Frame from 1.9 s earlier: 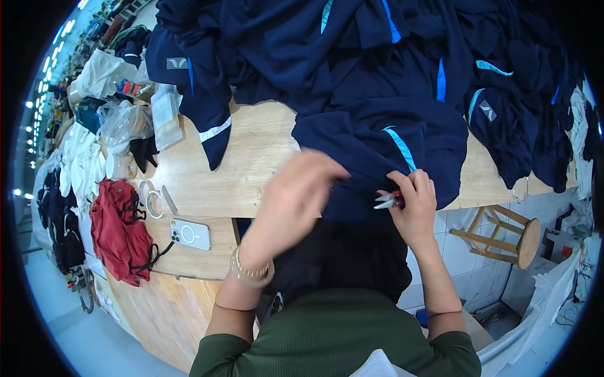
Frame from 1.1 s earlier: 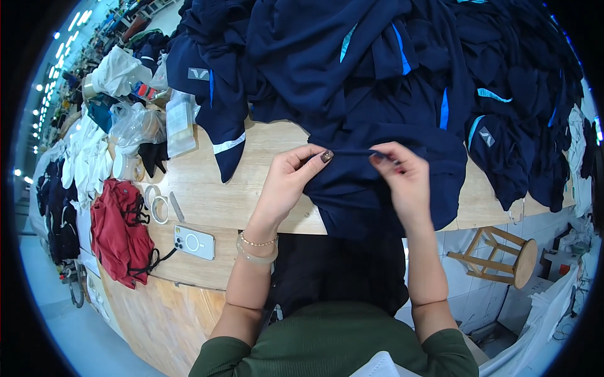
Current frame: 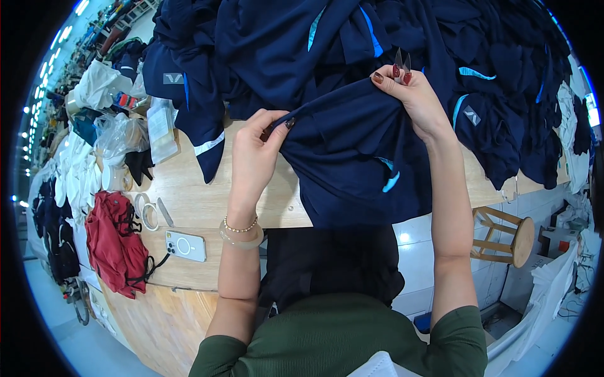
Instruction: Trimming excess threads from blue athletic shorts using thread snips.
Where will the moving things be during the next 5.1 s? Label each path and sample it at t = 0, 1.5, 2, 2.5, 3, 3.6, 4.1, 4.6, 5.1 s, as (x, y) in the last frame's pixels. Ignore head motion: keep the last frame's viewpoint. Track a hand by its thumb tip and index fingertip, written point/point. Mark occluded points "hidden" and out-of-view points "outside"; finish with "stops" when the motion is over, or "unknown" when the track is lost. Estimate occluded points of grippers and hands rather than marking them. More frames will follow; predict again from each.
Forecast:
red-handled thread snips: (402, 69) (458, 177) (471, 176) (484, 179) (466, 173) (457, 174) (457, 165) (454, 202) (492, 197)
navy shorts with light blue stripes: (359, 156) (395, 174) (399, 171) (406, 170) (410, 171) (400, 170) (403, 171) (390, 173) (403, 177)
left hand: (288, 125)/(290, 118) (396, 180)/(399, 166) (395, 179)/(399, 164) (424, 154)/(423, 158) (373, 158)/(385, 143) (388, 170)/(390, 167) (361, 147)/(371, 143) (315, 215)/(314, 213) (380, 255)/(388, 225)
right hand: (373, 79)/(372, 83) (445, 170)/(452, 165) (457, 164)/(454, 167) (478, 174)/(471, 178) (460, 174)/(462, 172) (449, 171)/(452, 166) (451, 168)/(456, 164) (448, 194)/(441, 198) (481, 185)/(462, 173)

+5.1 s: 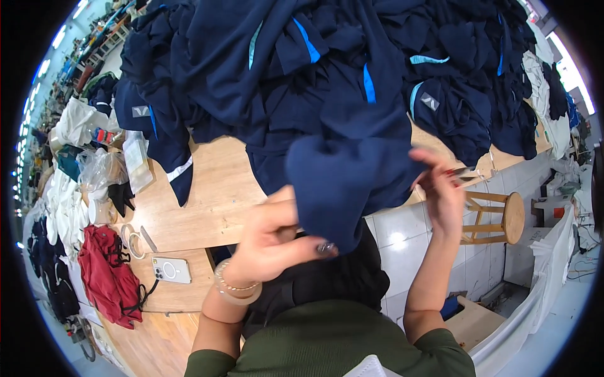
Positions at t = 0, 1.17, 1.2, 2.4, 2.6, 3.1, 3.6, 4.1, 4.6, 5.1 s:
red-handled thread snips: (457, 174) (423, 191) (429, 186) (545, 75) (396, 76) (381, 131) (394, 145) (389, 145) (394, 166) (366, 175)
navy shorts with light blue stripes: (349, 170) (355, 135) (357, 134) (349, 124) (307, 158) (316, 172) (315, 165) stops
left hand: (327, 248)/(331, 217) (298, 159)/(299, 142) (291, 156)/(292, 140) (102, 186)/(110, 142) (172, 170)/(169, 155) (215, 169)/(209, 154) (350, 166)/(349, 147) (336, 150)/(338, 151) (335, 147)/(343, 147) (339, 150)/(345, 147)
right hand: (441, 165)/(420, 157) (406, 195)/(407, 198) (416, 187)/(416, 190) (511, 53)/(504, 48) (383, 79)/(386, 86) (365, 139)/(372, 140) (370, 148)/(381, 150) (368, 149)/(376, 150) (392, 176)/(396, 159) (364, 181)/(374, 174)

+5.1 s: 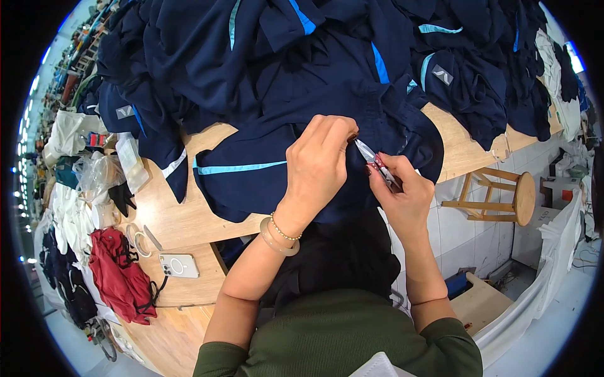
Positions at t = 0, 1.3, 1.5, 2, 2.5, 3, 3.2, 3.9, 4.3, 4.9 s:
red-handled thread snips: (374, 161) (437, 114) (431, 112) (454, 104) (425, 96) (426, 102) (427, 103) (434, 104) (439, 100) (327, 142)
left hand: (342, 134)/(348, 131) (214, 170)/(209, 166) (219, 158)/(216, 153) (165, 175)/(170, 168) (192, 171)/(188, 165) (335, 137)/(333, 131) (331, 133)/(327, 131) (183, 158)/(186, 151) (207, 161)/(208, 160) (257, 156)/(264, 139)
right hand: (372, 169)/(383, 160) (426, 118)/(420, 117) (418, 111)/(412, 110) (438, 109)/(433, 104) (409, 102)/(409, 102) (410, 107)/(409, 105) (411, 107)/(410, 105) (419, 110)/(418, 104) (424, 105)/(421, 100) (301, 140)/(298, 127)

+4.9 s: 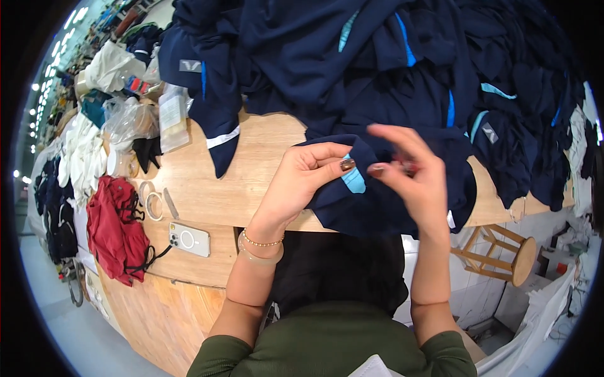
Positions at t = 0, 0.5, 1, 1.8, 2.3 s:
red-handled thread snips: (408, 167) (508, 144) (491, 194) (486, 192) (424, 203)
navy shorts with light blue stripes: (387, 184) (399, 177) (391, 184) (395, 183) (393, 177)
left hand: (341, 159)/(348, 145) (320, 162)/(314, 151) (330, 184)/(329, 171) (336, 172)/(339, 163) (357, 173)/(371, 177)
right hand: (386, 158)/(386, 145) (489, 135)/(488, 135) (472, 185)/(472, 183) (473, 176)/(472, 182) (411, 186)/(423, 171)

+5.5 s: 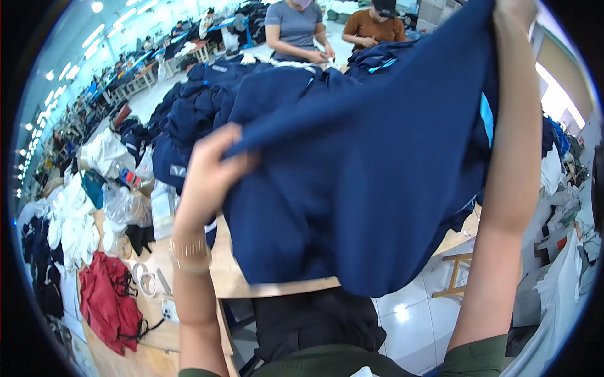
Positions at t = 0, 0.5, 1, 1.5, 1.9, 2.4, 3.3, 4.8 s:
red-handled thread snips: hidden (383, 187) (320, 266) (349, 271) (367, 232) (487, 66) (492, 21) (420, 233)
navy shorts with light blue stripes: (373, 170) (311, 164) (311, 164) (321, 193) (318, 190) (333, 125) (321, 113) (308, 206)
left hand: (252, 166)/(245, 154) (322, 358)/(343, 367) (323, 331)/(328, 333) (286, 228)/(288, 199) (265, 217)/(284, 188) (207, 54)/(211, 75) (173, 26)/(184, 43) (273, 257)/(266, 240)

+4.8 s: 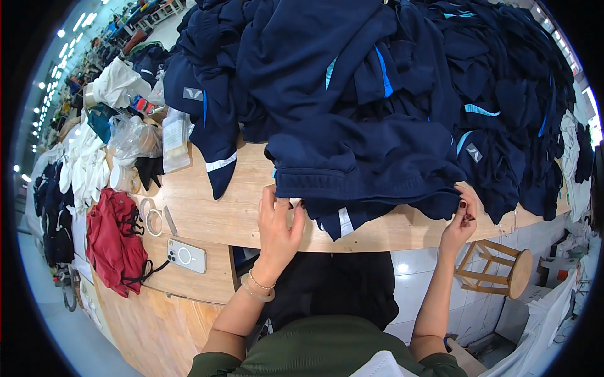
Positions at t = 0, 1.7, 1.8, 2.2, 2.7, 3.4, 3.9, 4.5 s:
red-handled thread snips: (467, 217) (528, 150) (521, 144) (530, 158) (532, 161) (450, 176) (454, 193) (429, 180)
navy shorts with light blue stripes: (363, 160) (531, 103) (527, 101) stops
navy shorts with light blue stripes: (297, 57) (297, 57) (297, 57) (297, 57) (297, 57) (297, 57) (329, 56) (340, 176)
left hand: (298, 208)/(294, 187) (298, 188)/(304, 182) (301, 197)/(306, 190) (313, 195)/(315, 190) (349, 306)/(367, 299) (379, 240)/(376, 224) (334, 148)/(343, 133) (322, 214)/(323, 202)
right hand: (464, 199)/(458, 197) (526, 150)/(522, 138) (513, 141)/(514, 133) (524, 158)/(521, 152) (528, 164)/(526, 157) (438, 169)/(431, 166) (441, 183)/(433, 179) (417, 173)/(414, 156)

